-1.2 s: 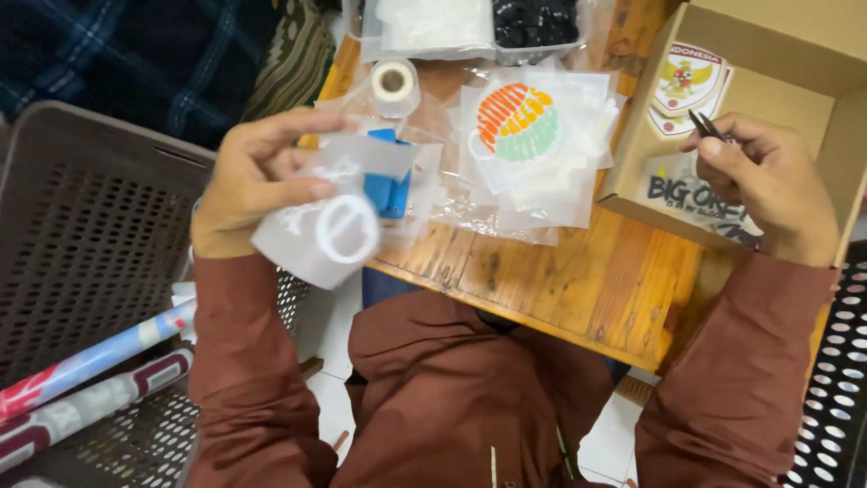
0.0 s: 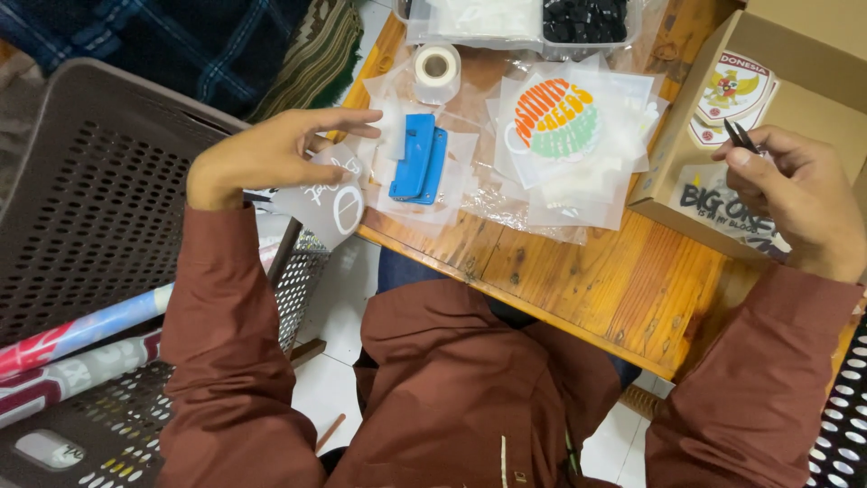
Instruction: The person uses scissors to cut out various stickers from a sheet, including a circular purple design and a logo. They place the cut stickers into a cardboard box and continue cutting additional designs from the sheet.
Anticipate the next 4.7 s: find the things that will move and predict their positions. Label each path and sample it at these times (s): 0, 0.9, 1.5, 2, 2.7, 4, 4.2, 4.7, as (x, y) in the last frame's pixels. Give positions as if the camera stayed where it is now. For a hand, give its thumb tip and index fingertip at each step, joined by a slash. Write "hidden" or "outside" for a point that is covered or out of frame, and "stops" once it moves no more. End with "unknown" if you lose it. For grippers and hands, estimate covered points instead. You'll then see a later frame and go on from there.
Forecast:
translucent sticker sheet with white logo: (329, 197) (732, 107) (721, 148) (708, 101) (648, 8) (654, 16) (671, 21) (652, 13)
small scissors with black blades and pink grip: (744, 141) (766, 150) (812, 121) (792, 122) (715, 116) (692, 132) stops
left hand: (343, 179)/(383, 113) (750, 75)/outside (685, 160)/(711, 118) (706, 119)/(698, 95) (668, 39)/(660, 25) (675, 49)/(659, 64) (689, 62)/(677, 78) (680, 57)/(675, 66)
right hand: (728, 154)/(720, 158) (711, 161)/(723, 171) (759, 116)/(761, 128) (740, 110)/(749, 128) (738, 105)/(690, 101) (708, 117)/(675, 125) (710, 114)/(676, 123) (713, 110)/(678, 120)

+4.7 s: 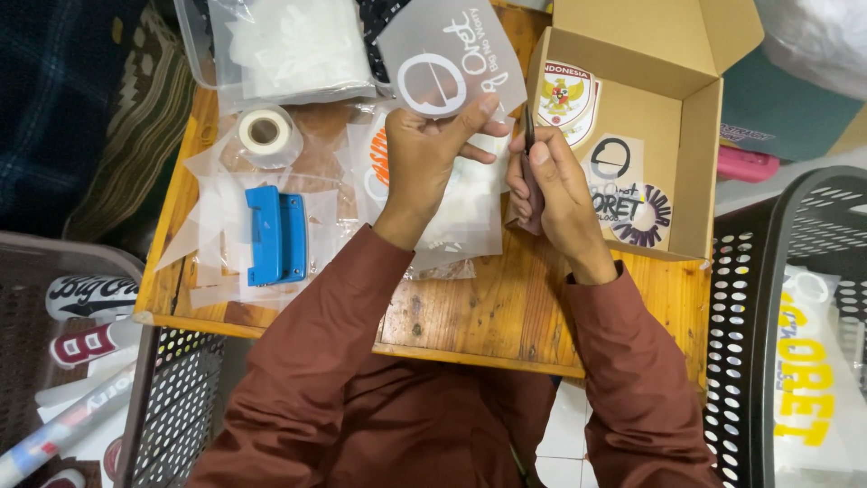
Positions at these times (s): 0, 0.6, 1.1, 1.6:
translucent sticker sheet with white logo: (454, 62) (481, 81) stops
left hand: (492, 101)/(492, 106) (523, 121)/(513, 107) stops

